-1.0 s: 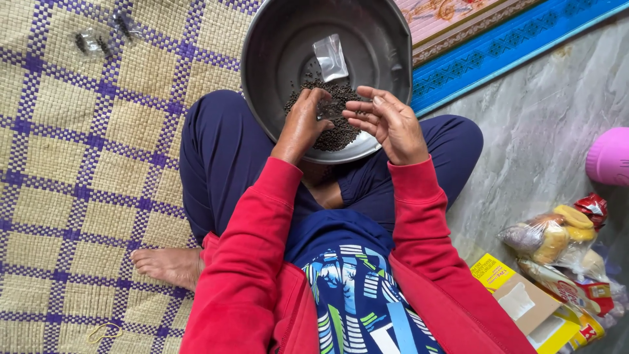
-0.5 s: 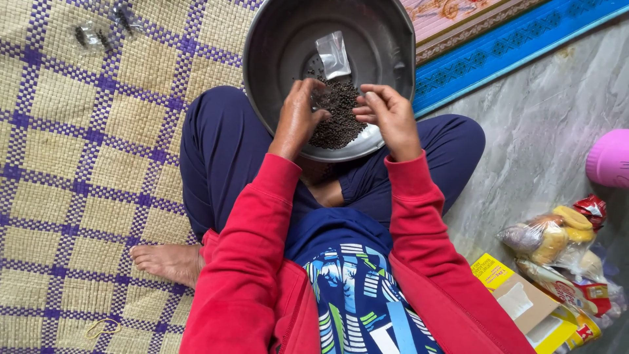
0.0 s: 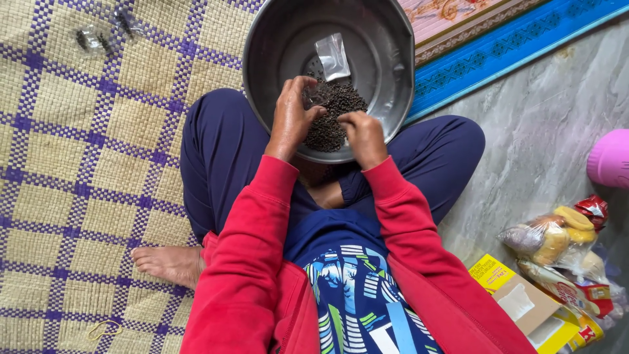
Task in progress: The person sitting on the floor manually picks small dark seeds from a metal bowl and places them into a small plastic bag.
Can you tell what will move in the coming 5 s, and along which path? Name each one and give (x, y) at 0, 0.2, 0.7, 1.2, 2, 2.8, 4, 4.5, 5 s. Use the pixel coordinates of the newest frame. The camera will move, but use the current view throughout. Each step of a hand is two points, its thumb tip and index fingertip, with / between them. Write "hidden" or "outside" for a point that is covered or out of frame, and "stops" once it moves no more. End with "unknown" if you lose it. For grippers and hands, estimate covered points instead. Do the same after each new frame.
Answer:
small clear plastic seed bag: (313, 98) (313, 99) (319, 103) (322, 106) (330, 110) (346, 111) stops
left hand: (326, 113)/(314, 86) (327, 114)/(317, 87) (329, 122)/(322, 93) (331, 125)/(325, 95) (337, 130)/(335, 99) (349, 116)/(344, 106) (345, 102)/(342, 93) (344, 106)/(342, 92) (345, 107)/(345, 97)
right hand: (342, 127)/(338, 122) (355, 120)/(348, 110) (371, 102)/(355, 100) (378, 100)/(361, 93) (363, 108)/(355, 88) (357, 110)/(354, 101) (361, 105)/(355, 105) (366, 96)/(360, 88) (350, 102)/(350, 100)

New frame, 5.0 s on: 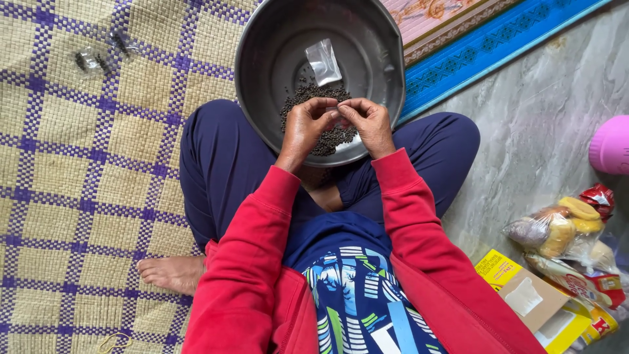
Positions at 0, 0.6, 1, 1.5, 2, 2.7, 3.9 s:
small clear plastic seed bag: (338, 117) (330, 109) (330, 118) (221, 90) (113, 67) (118, 40) (118, 40)
left hand: (336, 114)/(335, 103) (317, 106)/(321, 103) (328, 115)/(328, 113) (209, 95)/(208, 90) (125, 82)/(126, 69) (172, 66)/(160, 53) (298, 93)/(294, 81)
right hand: (341, 108)/(341, 106) (344, 108)/(344, 105) (341, 113)/(342, 111) (354, 112)/(354, 109) (341, 124)/(341, 122) (333, 119)/(333, 115) (343, 67)/(345, 68)

